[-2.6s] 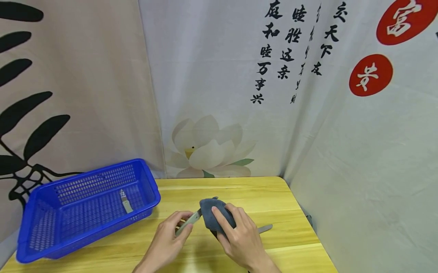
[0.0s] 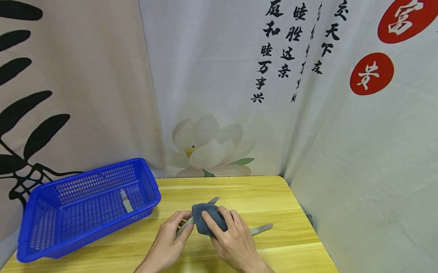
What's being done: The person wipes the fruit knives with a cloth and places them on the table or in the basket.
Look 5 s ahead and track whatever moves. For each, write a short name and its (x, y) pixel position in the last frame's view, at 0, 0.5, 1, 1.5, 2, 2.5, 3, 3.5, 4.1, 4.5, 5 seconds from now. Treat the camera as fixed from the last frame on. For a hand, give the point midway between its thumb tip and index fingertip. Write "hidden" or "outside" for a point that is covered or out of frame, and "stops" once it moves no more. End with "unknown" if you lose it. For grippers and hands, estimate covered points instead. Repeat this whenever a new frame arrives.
dark blue-grey cloth: (207, 218) (218, 209) (231, 201) (206, 220) (210, 216) (220, 207) (233, 201) (207, 220) (215, 212) (222, 207) (235, 203)
fruit knife with pale green handle: (190, 221) (198, 215) (196, 214) (189, 222) (194, 219) (199, 215) (196, 217) (190, 222) (197, 219) (199, 217) (196, 215)
right hand: (203, 220) (212, 211) (224, 205) (201, 222) (206, 218) (215, 211) (227, 205) (203, 224) (210, 216) (217, 210) (230, 207)

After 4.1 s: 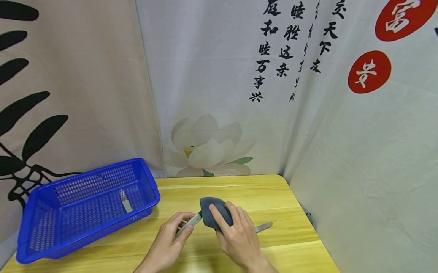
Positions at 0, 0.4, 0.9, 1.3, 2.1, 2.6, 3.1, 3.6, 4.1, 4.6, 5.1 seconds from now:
dark blue-grey cloth: (214, 212) (221, 206) (234, 202) (233, 203) (207, 216) (216, 209) (226, 205) (219, 208) (208, 215) (219, 208) (230, 204)
fruit knife with pale green handle: (196, 218) (198, 216) (196, 215) (192, 212) (186, 216) (196, 212) (194, 212) (193, 212) (187, 217) (195, 213) (193, 212)
left hand: (191, 220) (191, 220) (188, 219) (183, 214) (182, 218) stops
right hand: (210, 216) (216, 210) (229, 206) (229, 208) (201, 222) (212, 214) (221, 209) (214, 214) (204, 219) (214, 213) (224, 209)

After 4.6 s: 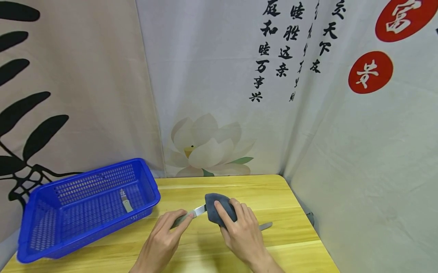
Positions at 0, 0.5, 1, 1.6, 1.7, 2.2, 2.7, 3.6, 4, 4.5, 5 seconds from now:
dark blue-grey cloth: (218, 208) (230, 204) (207, 216) (209, 215) (211, 213) (221, 207) (219, 208) (207, 216) (215, 211) (228, 204) (211, 214)
fruit knife with pale green handle: (194, 213) (193, 212) (186, 216) (191, 216) stops
right hand: (214, 213) (224, 209) (202, 222) (204, 220) (206, 219) (215, 212) (214, 214) (203, 220) (209, 216) (222, 209) (206, 219)

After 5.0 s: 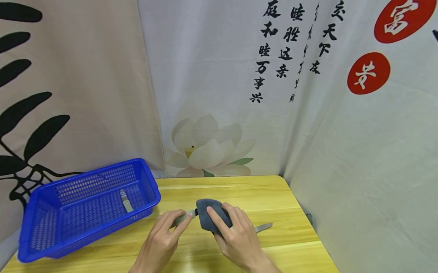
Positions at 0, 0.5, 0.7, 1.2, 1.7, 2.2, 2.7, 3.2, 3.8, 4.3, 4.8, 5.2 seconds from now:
dark blue-grey cloth: (211, 214) (206, 218) (207, 216) (216, 210) (226, 204) (235, 208) (241, 211) (249, 214) (266, 216) (284, 222) stops
fruit knife with pale green handle: (193, 214) (185, 217) (187, 216) (193, 214) (181, 213) (144, 195) (125, 187) (142, 195) stops
fruit knife with pale green handle: (259, 229) (259, 229) (259, 229) (259, 229) (259, 229) (259, 229) (259, 229) (259, 229) (259, 229) (259, 229) (273, 215) (266, 221)
left hand: (183, 220) (182, 220) (183, 220) (182, 221) (171, 219) (135, 200) (122, 192) (128, 183) (183, 191) (240, 227) (252, 233) (243, 234)
right hand: (207, 219) (201, 222) (204, 221) (212, 214) (221, 210) (230, 212) (237, 215) (243, 218) (260, 218) (277, 224) stops

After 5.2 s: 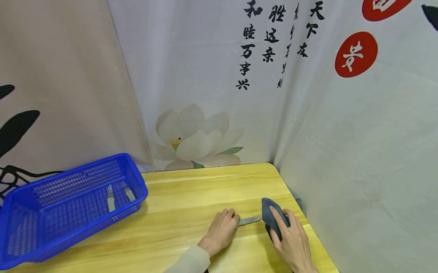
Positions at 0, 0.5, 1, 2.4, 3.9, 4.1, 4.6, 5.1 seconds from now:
dark blue-grey cloth: (274, 214) (265, 212) (234, 208) (211, 202) (197, 209) (201, 205) (214, 193) (223, 190)
fruit knife with pale green handle: (244, 221) (221, 217) (190, 212) (174, 220) (157, 219) (161, 214) (166, 211) (161, 208)
left hand: (233, 224) (214, 219) (188, 212) (179, 216) (179, 211) stops
right hand: (267, 217) (259, 215) (229, 212) (206, 206) (192, 213) (196, 209) (209, 198) (218, 194)

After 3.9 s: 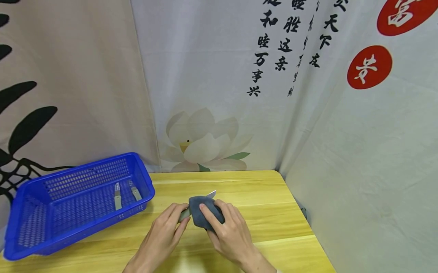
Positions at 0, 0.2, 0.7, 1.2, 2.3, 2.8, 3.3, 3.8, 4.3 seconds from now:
dark blue-grey cloth: (205, 212) (209, 208) (222, 197) (231, 193) (218, 202) (230, 193) (212, 209) (210, 209) (222, 199)
fruit knife with pale green handle: (187, 213) (191, 210) (197, 208) stops
right hand: (199, 215) (203, 211) (216, 201) (226, 197) (212, 205) (224, 197) (207, 212) (205, 211) (217, 203)

